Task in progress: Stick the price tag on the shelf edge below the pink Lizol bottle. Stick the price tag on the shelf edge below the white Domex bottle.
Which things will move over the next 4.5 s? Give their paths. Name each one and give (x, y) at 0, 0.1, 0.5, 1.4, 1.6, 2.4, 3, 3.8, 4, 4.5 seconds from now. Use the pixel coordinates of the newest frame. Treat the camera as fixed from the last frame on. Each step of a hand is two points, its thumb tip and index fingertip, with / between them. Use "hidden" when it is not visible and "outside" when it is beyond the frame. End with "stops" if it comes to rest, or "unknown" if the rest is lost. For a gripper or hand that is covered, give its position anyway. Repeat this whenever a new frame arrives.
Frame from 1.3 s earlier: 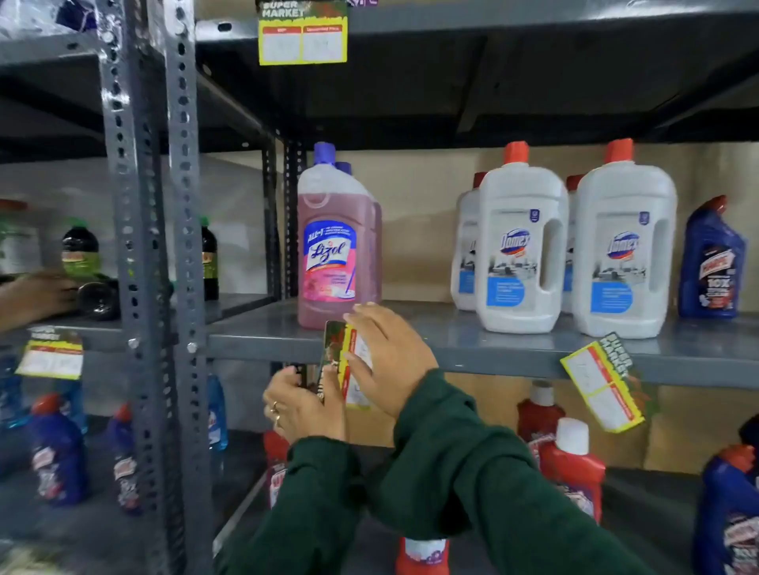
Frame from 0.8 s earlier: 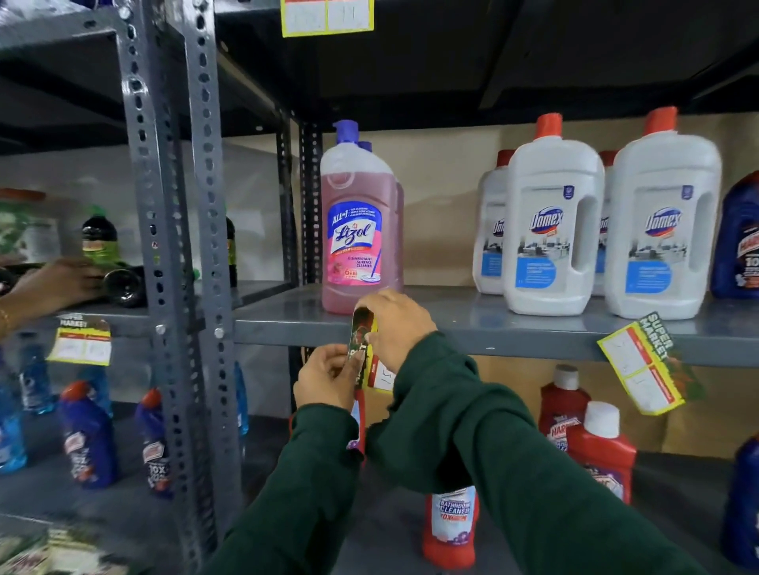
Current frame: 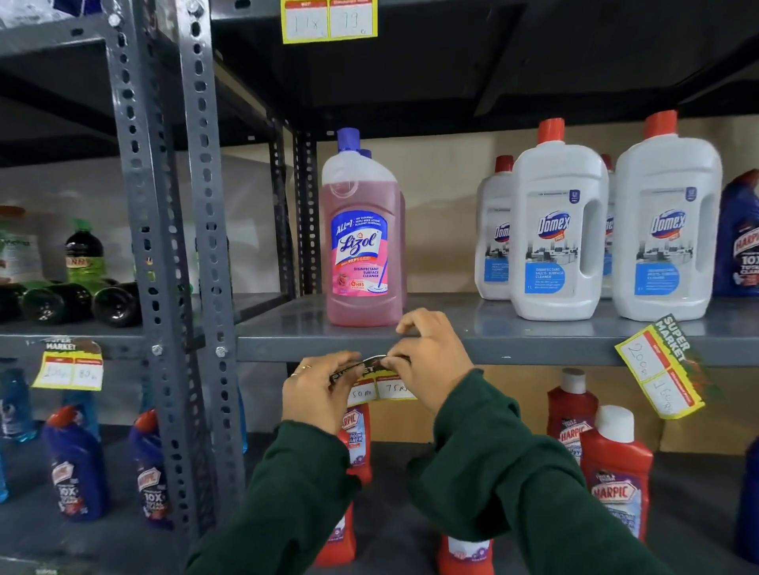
yellow price tag (150/75 Rs): (377, 379) (377, 381) (372, 370) (374, 370) (372, 372) (348, 369) stops
yellow price tag (200/160 Rs): (664, 366) (664, 366) (664, 366) (664, 366) (664, 366) (639, 354) (670, 378) (665, 383) (664, 368) (673, 369)
left hand: (357, 369)/(356, 360) (359, 365)/(355, 365) (344, 352)/(344, 353) (356, 333)/(354, 332) (346, 330)/(353, 330) (617, 346)/(589, 334) (700, 371)/(679, 346) (657, 352)/(635, 363) (643, 338)/(630, 339) (659, 330)/(645, 336)
right hand: (385, 353)/(388, 355) (388, 362)/(394, 366) (378, 345)/(388, 350) (372, 335)/(401, 326) (381, 337)/(402, 326) (681, 349)/(714, 342) (700, 381)/(684, 372) (687, 364)/(697, 366) (688, 344)/(700, 350) (679, 328)/(695, 344)

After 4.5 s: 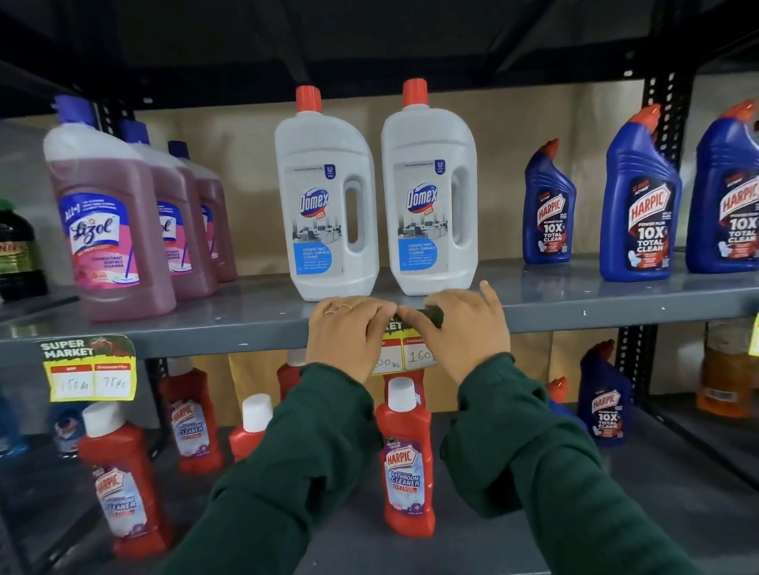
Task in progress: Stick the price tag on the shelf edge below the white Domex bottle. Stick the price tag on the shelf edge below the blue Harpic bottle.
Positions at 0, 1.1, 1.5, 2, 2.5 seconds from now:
yellow price tag (120 Rs): (754, 337) (754, 337) (736, 326) (742, 331) (737, 327)
left hand: (383, 307)/(387, 312) (534, 309)/(531, 283) (710, 305)/(685, 282) outside/(747, 280) outside/(757, 309)
right hand: (404, 304)/(433, 317) (623, 314)/(588, 284) outside outside outside

